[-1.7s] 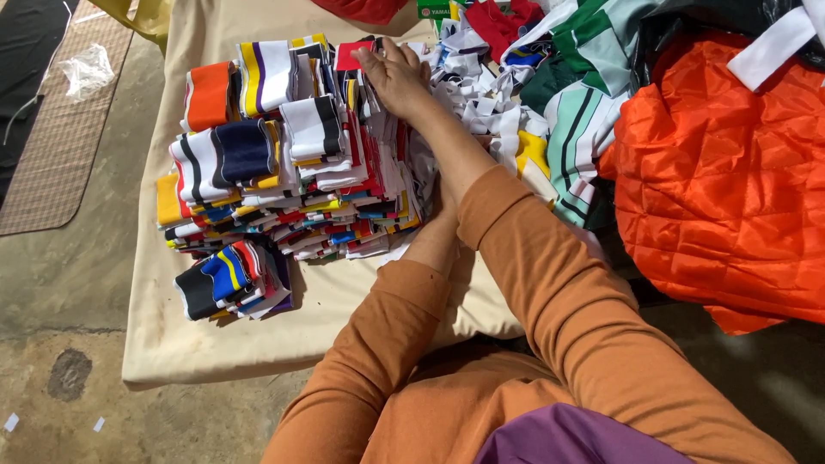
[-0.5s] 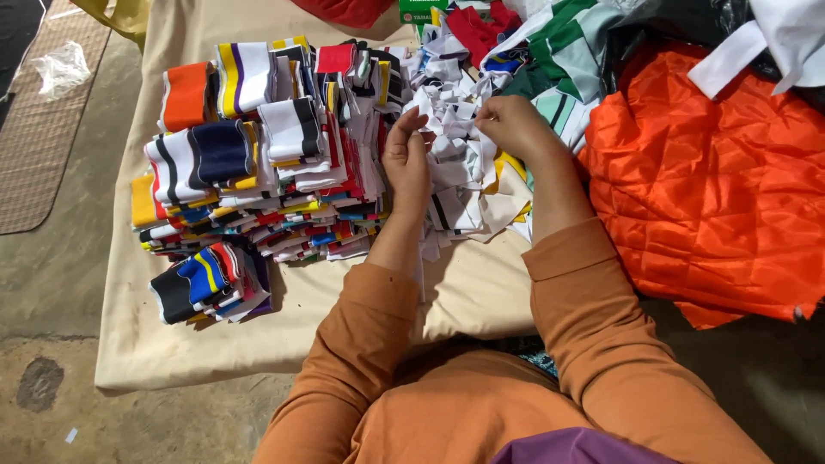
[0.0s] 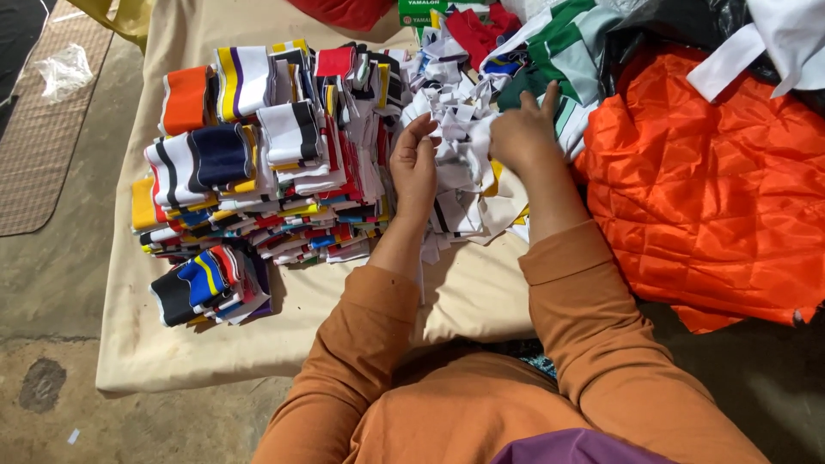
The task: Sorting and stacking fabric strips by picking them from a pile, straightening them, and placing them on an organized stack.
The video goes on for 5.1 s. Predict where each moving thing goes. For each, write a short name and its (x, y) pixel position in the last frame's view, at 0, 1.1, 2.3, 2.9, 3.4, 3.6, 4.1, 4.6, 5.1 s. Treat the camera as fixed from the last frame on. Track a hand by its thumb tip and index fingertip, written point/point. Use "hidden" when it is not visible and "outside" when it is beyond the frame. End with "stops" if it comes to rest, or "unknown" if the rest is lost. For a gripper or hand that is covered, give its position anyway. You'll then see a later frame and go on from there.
yellow fabric strip with cream back: (496, 178) (464, 139) (482, 117) (473, 120) (486, 107) (481, 103) (451, 132) (444, 115) (486, 105)
left hand: (424, 139)/(428, 115) (450, 135)/(418, 99) (447, 134)/(440, 169) (438, 134)/(436, 122) (468, 147)/(477, 141) (450, 137)/(458, 141) (430, 126)/(440, 105) (394, 116)/(399, 96) (395, 125)/(402, 114)
right hand: (491, 138)/(499, 143) (447, 113)/(443, 109) (503, 62)/(497, 36) (495, 76)/(485, 52) (550, 49)/(501, 28) (563, 45)/(511, 17) (484, 77)/(471, 63) (485, 122)/(472, 109) (585, 39)/(544, 42)

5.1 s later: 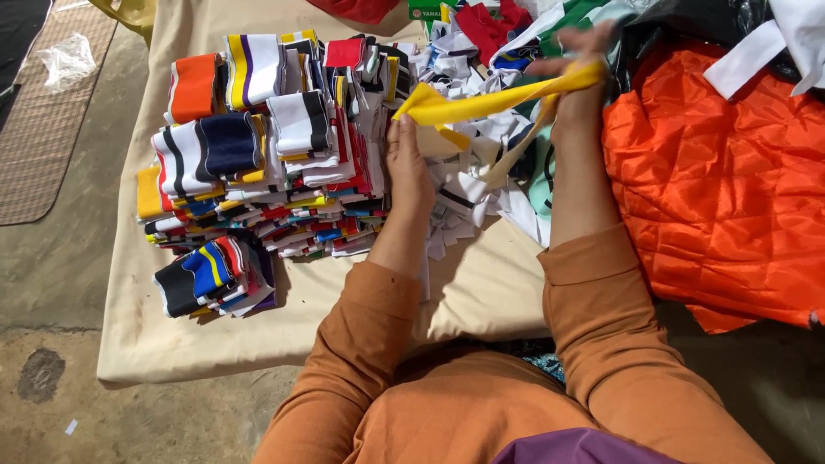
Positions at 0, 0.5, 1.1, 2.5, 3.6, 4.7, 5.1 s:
yellow fabric strip with cream back: (496, 101) (516, 79) (473, 98) (473, 98) hidden hidden hidden
white fabric strip with black stripes: (459, 193) (459, 193) (456, 146) (499, 110) (512, 115) hidden hidden
blue, yellow, red and white striped fabric strip: hidden hidden hidden hidden (440, 156) (492, 63) (524, 70)
left hand: (403, 119)/(410, 109) (432, 124)/(421, 100) (408, 120)/(417, 93) (413, 127)/(396, 99) (407, 127)/(398, 99) (452, 126)/(482, 123) (491, 179)/(511, 186)
right hand: (598, 37)/(555, 39) (530, 59)/(579, 17) (461, 135)/(461, 129) (542, 56)/(548, 28) (548, 66)/(551, 36) (523, 60)/(517, 54) (545, 48)/(526, 45)

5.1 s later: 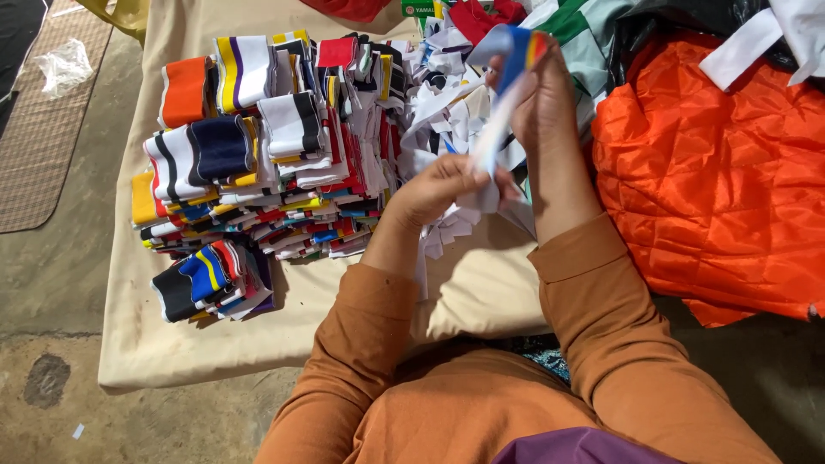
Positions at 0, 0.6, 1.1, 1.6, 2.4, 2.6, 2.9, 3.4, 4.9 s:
blue, yellow, red and white striped fabric strip: (513, 62) (426, 118) (502, 87) (503, 75) (513, 75) (521, 73) (507, 95) (457, 133) (458, 141)
left hand: (483, 173)/(503, 179) (385, 111)/(386, 82) (415, 115)/(430, 94) (429, 121)/(437, 100) (472, 149)/(484, 136) (492, 156)/(502, 140) (485, 145)/(480, 113) (432, 116)/(444, 126) (430, 119)/(437, 108)
right hand: (534, 40)/(516, 37) (468, 135)/(459, 136) (528, 51)/(524, 45) (514, 58)/(492, 32) (546, 49)/(540, 27) (538, 44)/(525, 15) (529, 52)/(478, 39) (483, 74)/(471, 63) (446, 122)/(446, 91)

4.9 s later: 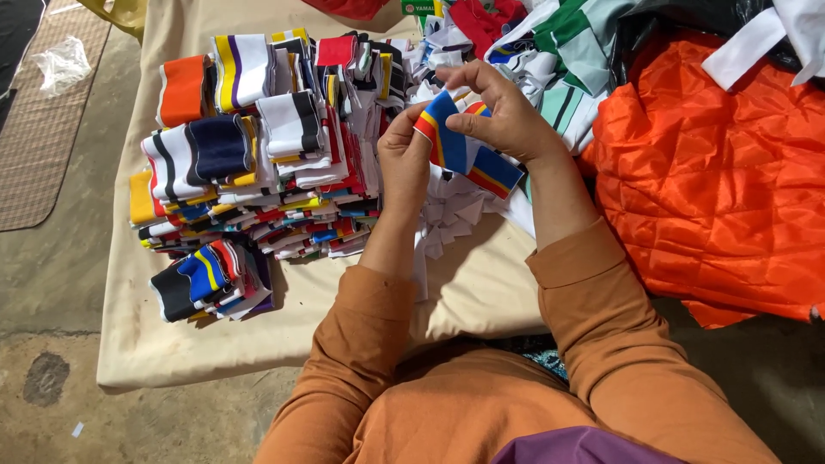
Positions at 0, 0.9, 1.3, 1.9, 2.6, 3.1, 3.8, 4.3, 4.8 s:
blue, yellow, red and white striped fabric strip: (458, 139) (481, 107) (434, 133) (434, 134) (442, 129) (443, 130) (440, 131) (462, 103) (491, 138)
left hand: (429, 116)/(437, 106) (469, 146)/(477, 147) (415, 113)/(416, 113) (421, 115)/(426, 121) (432, 116)/(437, 107) (435, 119)/(436, 109) (436, 126)/(431, 114) (398, 115)/(425, 106) (459, 148)/(495, 163)
right hand: (446, 120)/(445, 88) (522, 45)/(519, 47) (453, 106)/(452, 109) (438, 135)/(447, 129) (449, 109)/(458, 114) (447, 113)/(455, 113) (476, 152)/(427, 123) (477, 80)/(458, 77) (488, 72)/(461, 69)

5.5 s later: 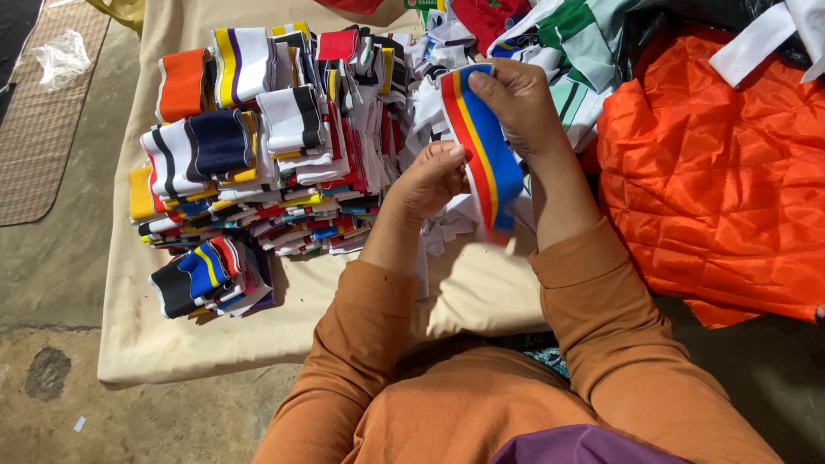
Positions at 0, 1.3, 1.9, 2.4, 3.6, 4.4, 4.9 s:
blue, yellow, red and white striped fabric strip: (480, 144) (450, 153) (460, 129) (446, 150) (451, 131) (443, 130) (449, 120)
left hand: (465, 149)/(466, 163) (428, 108)/(443, 92) (451, 119)/(464, 124) (420, 115)/(442, 118) (448, 122)/(458, 130) (436, 135)/(422, 94) (449, 131)/(422, 88)
right hand: (472, 76)/(472, 90) (460, 92)/(451, 75) (467, 79)/(459, 71) (456, 131)/(435, 114) (451, 101)/(444, 90) (473, 111)/(446, 108) (449, 114)/(442, 110)

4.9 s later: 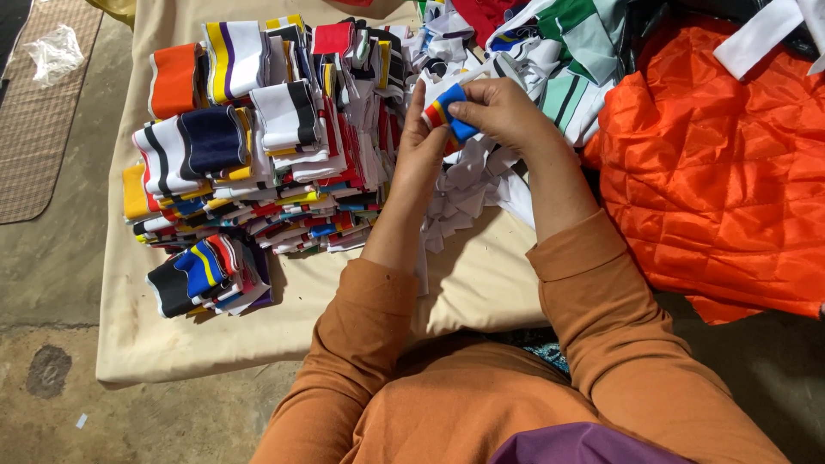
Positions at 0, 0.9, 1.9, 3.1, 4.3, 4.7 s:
blue, yellow, red and white striped fabric strip: (449, 113) (428, 77) (338, 32) stops
left hand: (449, 125)/(421, 80) (469, 147)/(477, 146) (462, 142)/(456, 152) (449, 139)/(430, 88) (397, 115)/(397, 84) (404, 117)/(400, 88)
right hand: (448, 107)/(441, 104) (432, 72)/(433, 72) (339, 34)/(357, 8) (460, 98)/(452, 99) (469, 72)/(466, 80) (453, 125)/(441, 90)

